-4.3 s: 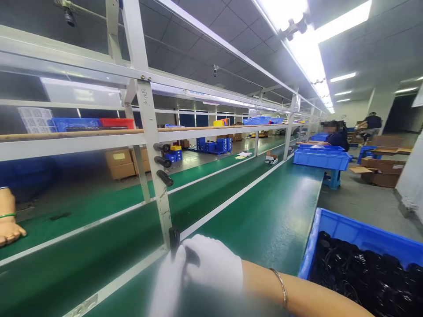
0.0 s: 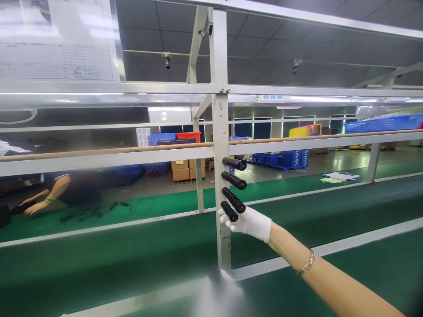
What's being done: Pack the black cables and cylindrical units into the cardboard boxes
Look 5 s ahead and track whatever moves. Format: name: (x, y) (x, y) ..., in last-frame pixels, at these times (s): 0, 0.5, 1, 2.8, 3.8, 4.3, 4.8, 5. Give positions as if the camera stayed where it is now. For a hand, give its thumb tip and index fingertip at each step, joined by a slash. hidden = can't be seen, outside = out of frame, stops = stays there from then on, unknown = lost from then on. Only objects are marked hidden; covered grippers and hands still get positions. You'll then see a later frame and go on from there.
black cylindrical unit: (229, 211) (228, 212) (229, 212) (228, 211) (228, 211) (229, 216) outside outside
black cylindrical unit: (217, 278) hidden hidden (356, 156) (231, 141) stops
right hand: (226, 201)/(223, 213) (227, 204)/(220, 212) (224, 203)/(221, 209) (371, 167)/(355, 150) (315, 215)/(299, 211) unknown

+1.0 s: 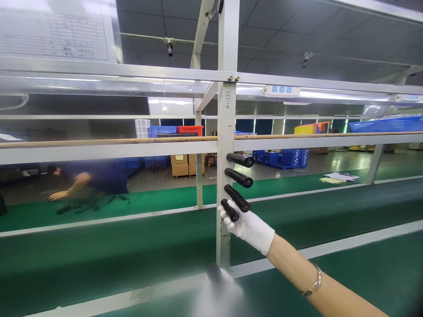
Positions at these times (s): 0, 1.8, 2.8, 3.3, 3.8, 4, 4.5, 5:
black cylindrical unit: (230, 210) (229, 209) (229, 209) (230, 214) outside outside outside outside
black cylindrical unit: hidden (388, 154) (236, 136) stops
right hand: (225, 201)/(222, 207) (409, 168)/(385, 147) (331, 220)/(310, 213) unknown

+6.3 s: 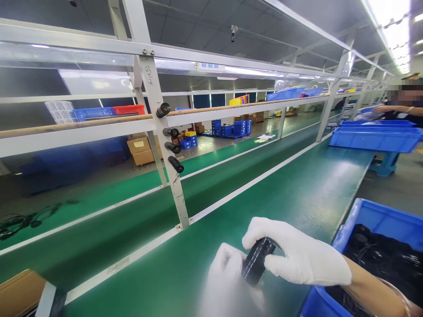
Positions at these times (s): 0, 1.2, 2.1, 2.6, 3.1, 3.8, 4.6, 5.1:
black cylindrical unit: (258, 261) (257, 249) (247, 256) (240, 262) (243, 261) (257, 256) (262, 260) (266, 259)
left hand: (236, 248)/(242, 263) (236, 244)/(252, 252) (225, 243)/(234, 241) (230, 241)/(247, 253) (226, 247)/(241, 251) (249, 269)/(240, 253) (240, 252)/(258, 264) unknown
right hand: (273, 261)/(252, 252) (269, 249)/(254, 239) (250, 259)/(240, 244) unknown

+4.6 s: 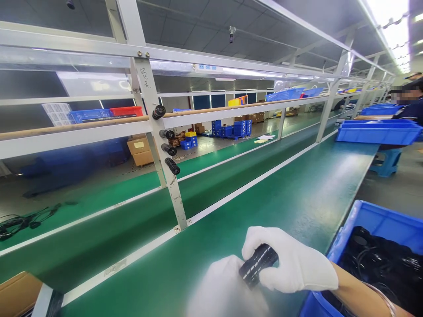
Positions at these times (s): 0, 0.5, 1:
black cylindrical unit: (258, 264) (261, 263) (261, 256)

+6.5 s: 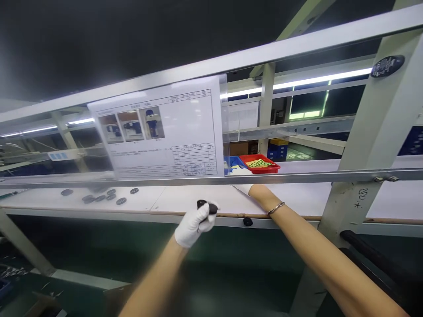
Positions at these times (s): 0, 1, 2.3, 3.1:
black cylindrical unit: (207, 208) (240, 308) outside outside
black round cap: (248, 221) (248, 221) (246, 223) outside
left hand: (210, 201)/(218, 206) outside/(268, 300) (250, 220)/(237, 216) outside

